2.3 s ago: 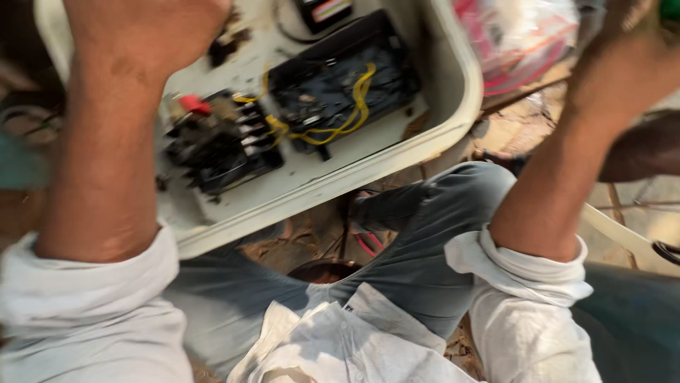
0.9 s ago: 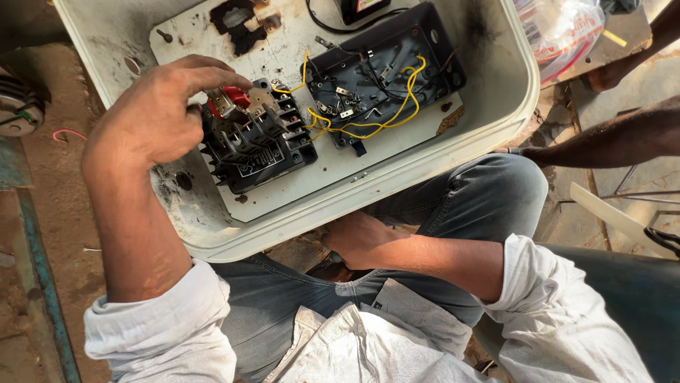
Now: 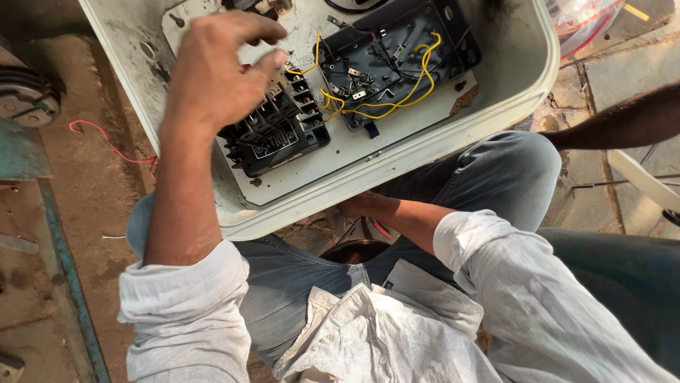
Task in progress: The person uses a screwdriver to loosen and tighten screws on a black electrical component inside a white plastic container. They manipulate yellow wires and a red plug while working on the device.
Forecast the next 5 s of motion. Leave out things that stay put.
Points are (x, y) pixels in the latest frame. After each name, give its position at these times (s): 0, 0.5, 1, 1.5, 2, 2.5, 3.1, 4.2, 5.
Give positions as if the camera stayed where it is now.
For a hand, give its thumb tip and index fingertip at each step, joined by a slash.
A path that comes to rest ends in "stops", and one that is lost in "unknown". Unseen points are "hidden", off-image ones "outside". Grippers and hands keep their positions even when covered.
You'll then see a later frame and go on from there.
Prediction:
pair of yellow wires: (385, 109) (382, 94) (385, 105) (327, 104) (329, 93) (329, 108) (337, 84) (267, 136) (294, 125)
left hand: (282, 52)/(283, 29) (301, 63)/(294, 44) (333, 114)/(317, 90) (282, 103)/(282, 101) (276, 45)/(272, 36) (268, 22)/(264, 20) (305, 103)/(292, 70) (271, 86)/(260, 90) (304, 98)/(307, 94)
right hand: (337, 204)/(322, 193) (331, 262)/(319, 240) (391, 65)/(397, 25) (341, 115)/(315, 93) (313, 103)/(311, 91) (316, 112)/(320, 104) (319, 79)/(305, 41) (377, 104)/(374, 92) (368, 104)/(367, 93)

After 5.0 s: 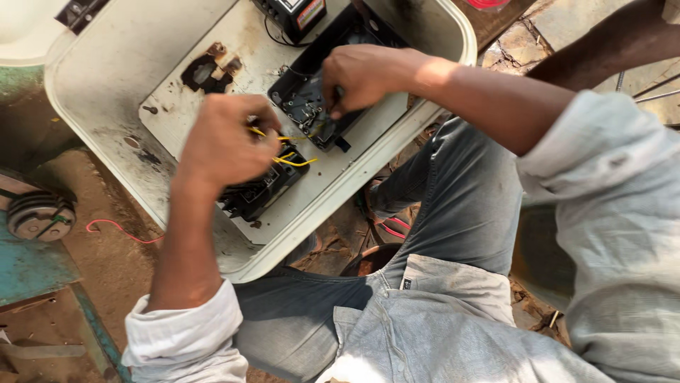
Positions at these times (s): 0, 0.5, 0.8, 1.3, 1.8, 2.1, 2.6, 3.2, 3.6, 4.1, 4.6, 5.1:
pair of yellow wires: (280, 155) (279, 166) (209, 137) (197, 79) (281, 83) (310, 65) (317, 60) (316, 64) (291, 69) (263, 75) (262, 56) (250, 69)
left hand: (273, 133)/(274, 129) (273, 143)/(259, 152) (157, 78)/(192, 100) (160, 65)/(203, 66) (207, 65)/(231, 37) (278, 97)/(282, 88) (312, 104)/(304, 89) (314, 99)/(306, 85) unknown
right hand: (335, 118)/(332, 108) (367, 42)/(365, 39) (337, 69)/(322, 41) (285, 165)/(279, 147) (282, 120)/(273, 110) (302, 89)/(294, 86) (319, 73)/(310, 73) (314, 74)/(306, 76) (364, 225)/(370, 217) (354, 186)/(359, 182) (350, 182)/(355, 177) (398, 285)/(378, 262)

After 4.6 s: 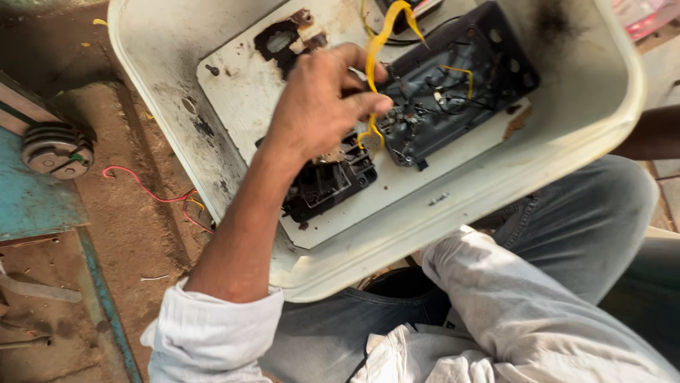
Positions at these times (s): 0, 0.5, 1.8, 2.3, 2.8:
pair of yellow wires: (372, 64) (358, 77) (354, 69) stops
green-handled screwdriver: hidden (453, 356) (421, 134) (417, 127) (409, 134)
left hand: (387, 107)/(376, 83) (384, 87)/(367, 80) (374, 83)/(363, 79) stops
right hand: (390, 196)/(396, 192) (465, 356)/(441, 319) (413, 123)/(438, 104) (425, 99)/(449, 83) (402, 120)/(427, 93)

